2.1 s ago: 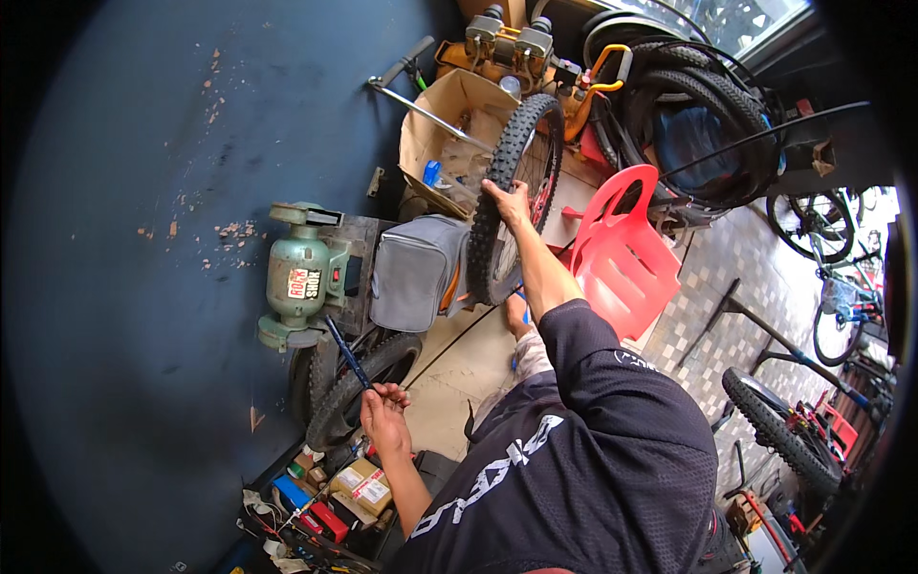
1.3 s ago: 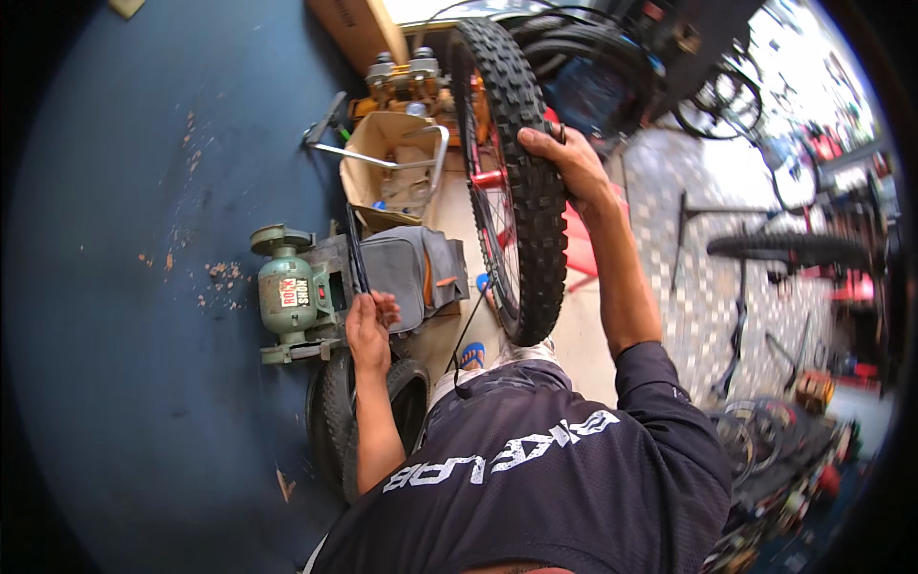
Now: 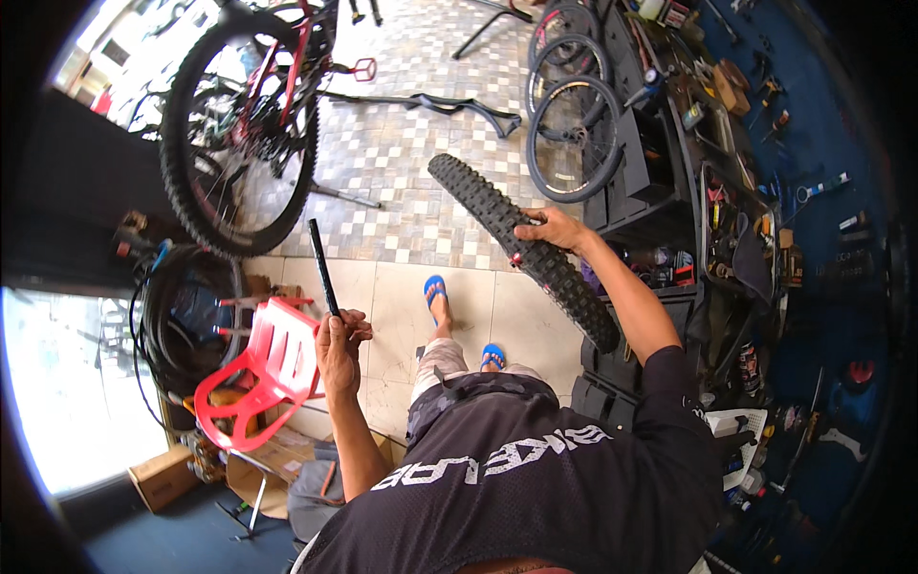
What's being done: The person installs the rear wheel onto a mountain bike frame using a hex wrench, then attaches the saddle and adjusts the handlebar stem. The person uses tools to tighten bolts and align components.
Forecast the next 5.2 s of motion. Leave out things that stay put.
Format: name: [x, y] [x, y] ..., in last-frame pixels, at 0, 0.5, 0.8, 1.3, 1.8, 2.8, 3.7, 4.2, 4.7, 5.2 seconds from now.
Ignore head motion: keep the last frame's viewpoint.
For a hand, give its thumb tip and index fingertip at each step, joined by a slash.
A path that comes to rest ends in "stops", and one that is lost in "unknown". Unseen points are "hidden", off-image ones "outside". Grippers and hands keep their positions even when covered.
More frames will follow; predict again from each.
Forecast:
knobby bike wheel with red hub: [524, 254] [524, 206] [522, 190] [529, 111] outside outside outside outside outside outside
black thru-axle: [324, 270] [367, 93] [427, 31] outside outside [418, 15] [414, 5] outside [416, 1] [370, 7]
left hand: [332, 317]/[350, 320] [354, 124]/[365, 135] [409, 51]/[418, 64] [428, 8]/[434, 16] [416, 3]/[421, 9] [431, 13]/[436, 16] outside outside outside/[418, 2] [374, 4]/[370, 10]
right hand: [514, 234]/[511, 220] [541, 213]/[568, 194] [533, 192]/[566, 179] [535, 97]/[557, 100] outside outside outside outside outside outside

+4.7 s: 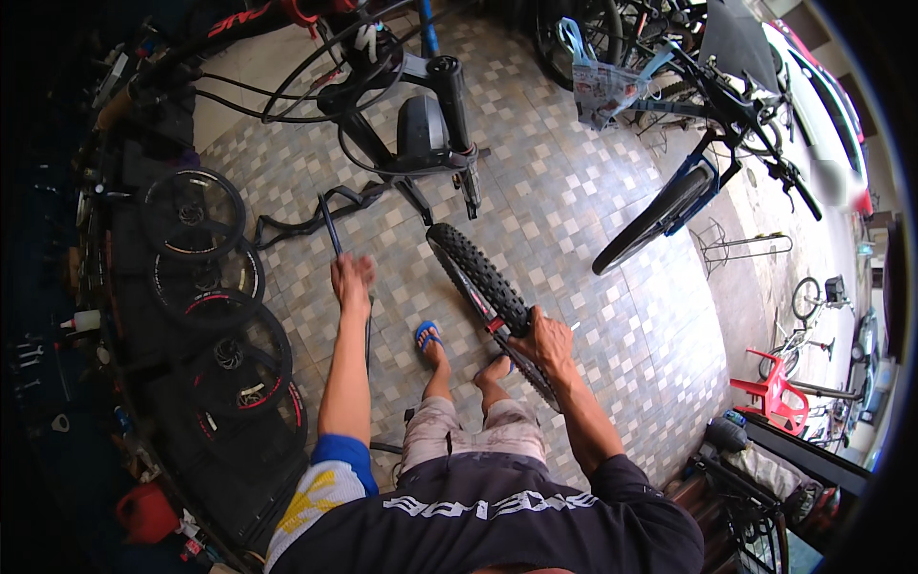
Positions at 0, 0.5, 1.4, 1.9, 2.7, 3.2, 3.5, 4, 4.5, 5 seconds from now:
knobby bike wheel with red hub: [496, 316] [484, 326] [490, 331] [485, 299] [450, 224] [450, 213] [453, 214] [458, 215] [452, 219] [454, 223]
black thru-axle: [330, 228] [350, 122] [339, 121] [343, 121] [346, 123] [342, 135] [346, 138] hidden hidden hidden
left hand: [341, 256]/[350, 252] [355, 139]/[368, 136] [353, 149]/[366, 145] [356, 147]/[368, 142] [359, 146]/[372, 146] [352, 150]/[366, 147] [354, 151]/[367, 146] [352, 150]/[366, 149] [353, 149]/[365, 149] [355, 149]/[359, 147]
right hand: [512, 342]/[536, 322] [493, 367]/[502, 344] [505, 377]/[522, 358] [495, 324]/[510, 311] [457, 232]/[475, 221] [454, 228]/[464, 220] [457, 231]/[471, 221] [449, 236]/[473, 214] [443, 241]/[464, 218] [440, 246]/[455, 227]

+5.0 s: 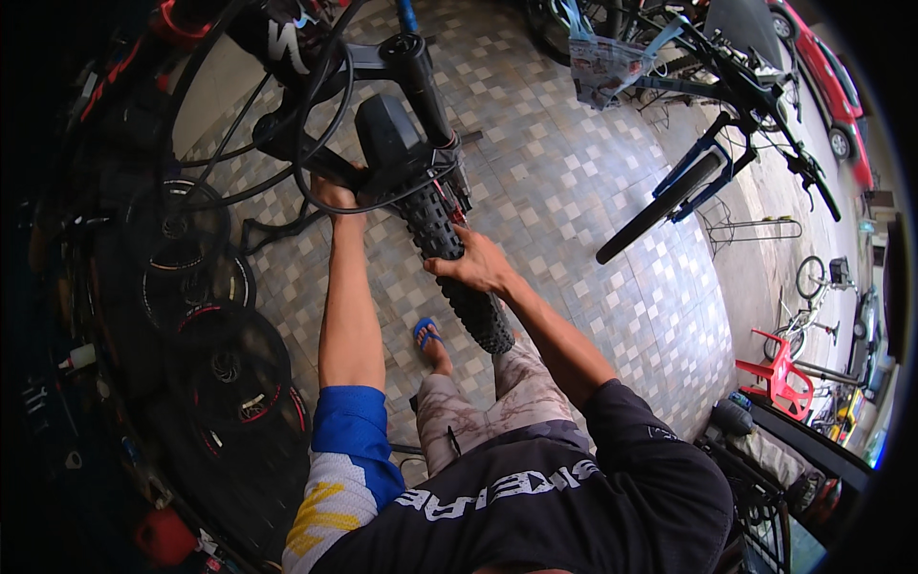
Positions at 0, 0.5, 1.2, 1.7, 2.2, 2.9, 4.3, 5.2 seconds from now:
knobby bike wheel with red hub: [443, 235] [443, 232] [424, 224] [419, 221] [419, 225] [422, 224] [432, 224] [443, 217]
black thru-axle: hidden hidden [349, 243] [416, 248] [413, 244] [409, 235] [414, 235] [443, 220]
mountain bike suspension fork with handlebar: [373, 126] [372, 126] [372, 115] [396, 130] stops
left hand: [327, 156]/[331, 152] [323, 159]/[336, 156] [359, 264]/[367, 266] [401, 267]/[403, 271] [393, 262]/[391, 259] [384, 250]/[382, 246] [385, 245]/[386, 246] [435, 236]/[427, 222]
right hand: [428, 265]/[445, 237] [434, 266]/[450, 232] [455, 264]/[469, 244] [456, 260]/[470, 244] [457, 251]/[469, 239] [453, 250]/[465, 236] [458, 262]/[477, 238] [475, 274]/[493, 254]

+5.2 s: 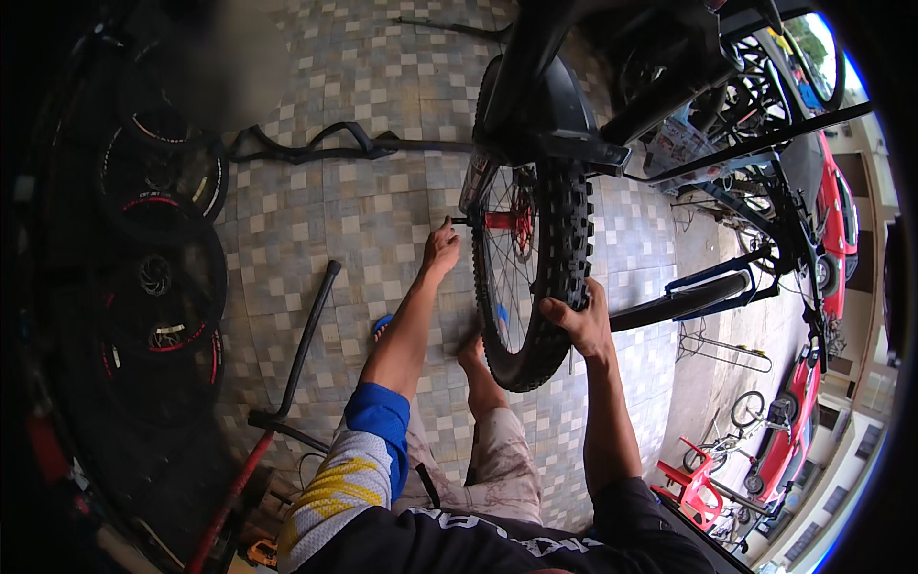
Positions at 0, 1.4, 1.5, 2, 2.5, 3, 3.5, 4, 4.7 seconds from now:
knobby bike wheel with red hub: [519, 222] [506, 241] [506, 241] [503, 229] [509, 229] [506, 231] [503, 224] [512, 225] [511, 225]
red three-way hex wrench: hidden [421, 274] [413, 253] [427, 215] [427, 209] [427, 214] [426, 215] [432, 223] [437, 220]
left hand: [452, 235]/[447, 216] [417, 261]/[423, 247] [420, 242]/[421, 230] [424, 219]/[429, 212] [429, 216]/[430, 199] [406, 180]/[417, 186] [398, 191]/[421, 205] [434, 203]/[440, 222] [421, 218]/[427, 205]
right hand: [541, 307]/[550, 288] [449, 354]/[465, 303] [502, 319]/[544, 279] [518, 285]/[576, 229] [519, 282]/[574, 226] [520, 296]/[575, 236] [530, 314]/[579, 253] [537, 302]/[580, 242] [540, 298]/[582, 240]

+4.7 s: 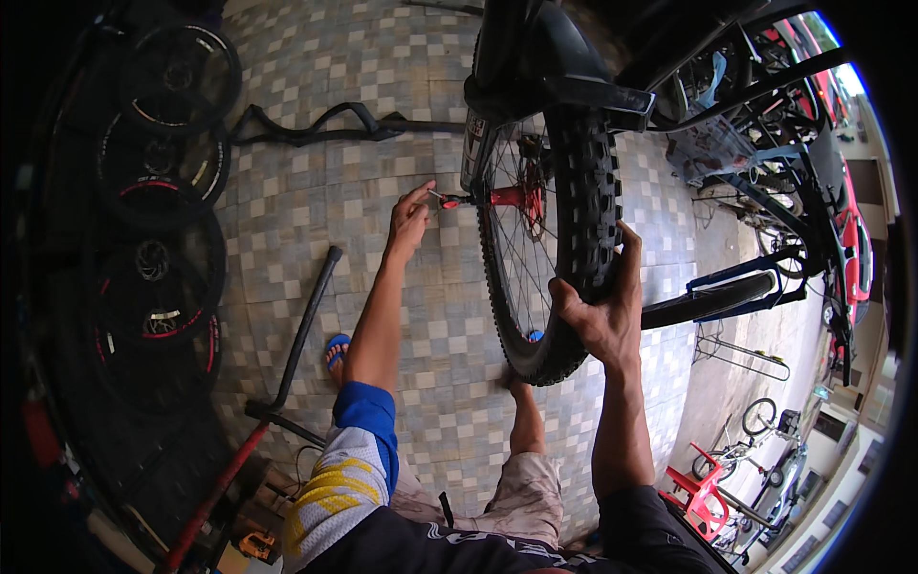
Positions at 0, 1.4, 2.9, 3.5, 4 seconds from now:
left hand: [431, 198]/[438, 186] [398, 192]/[442, 201] [453, 191]/[454, 197] [450, 181]/[451, 195] [455, 182]/[454, 189]
right hand: [558, 286]/[610, 222] [557, 305]/[611, 241] [563, 334]/[613, 272] [559, 341]/[613, 282] [559, 366]/[630, 309]

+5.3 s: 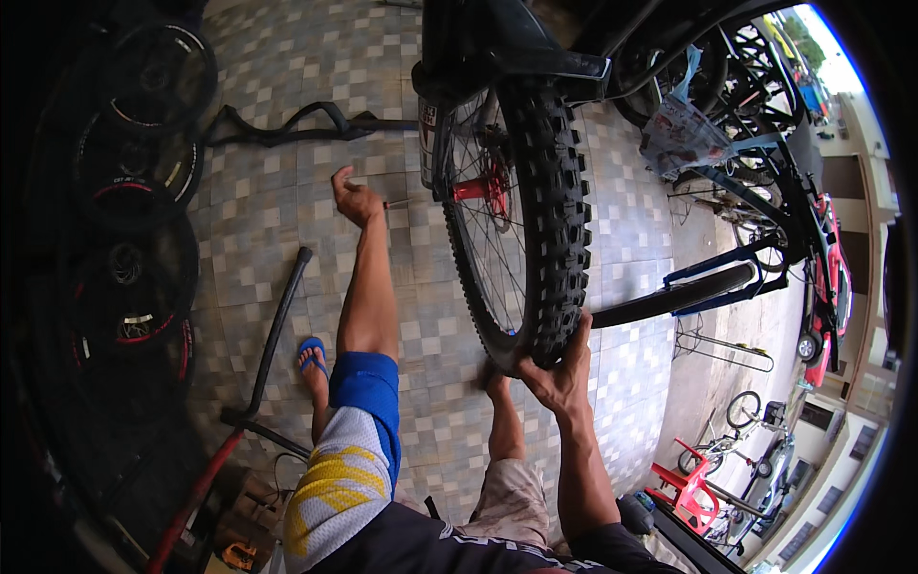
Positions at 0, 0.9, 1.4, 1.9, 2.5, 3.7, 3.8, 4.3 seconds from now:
knobby bike wheel with red hub: [499, 189] [507, 193] [514, 181] [516, 180] [493, 189] [505, 188] [501, 187] [433, 130]
red three-way hex wrench: [383, 205] [412, 246] [401, 243] [403, 258] [333, 379] [95, 396] [86, 388] hidden
mountain bike suspension fork with handlebar: [516, 36] outside outside outside [487, 9] outside stops
left hand: [345, 183]/[352, 170] [394, 173]/[424, 204] [403, 181]/[417, 192] [425, 218]/[422, 199] [330, 323]/[335, 300] [59, 251]/[109, 141] [52, 235]/[105, 127] unknown
right hand: [524, 356]/[567, 305] [511, 354]/[551, 292] [511, 354]/[550, 291] [511, 352]/[551, 289] [496, 353]/[539, 298] [432, 299]/[501, 195] [418, 296]/[479, 188] [248, 176]/[264, 110]

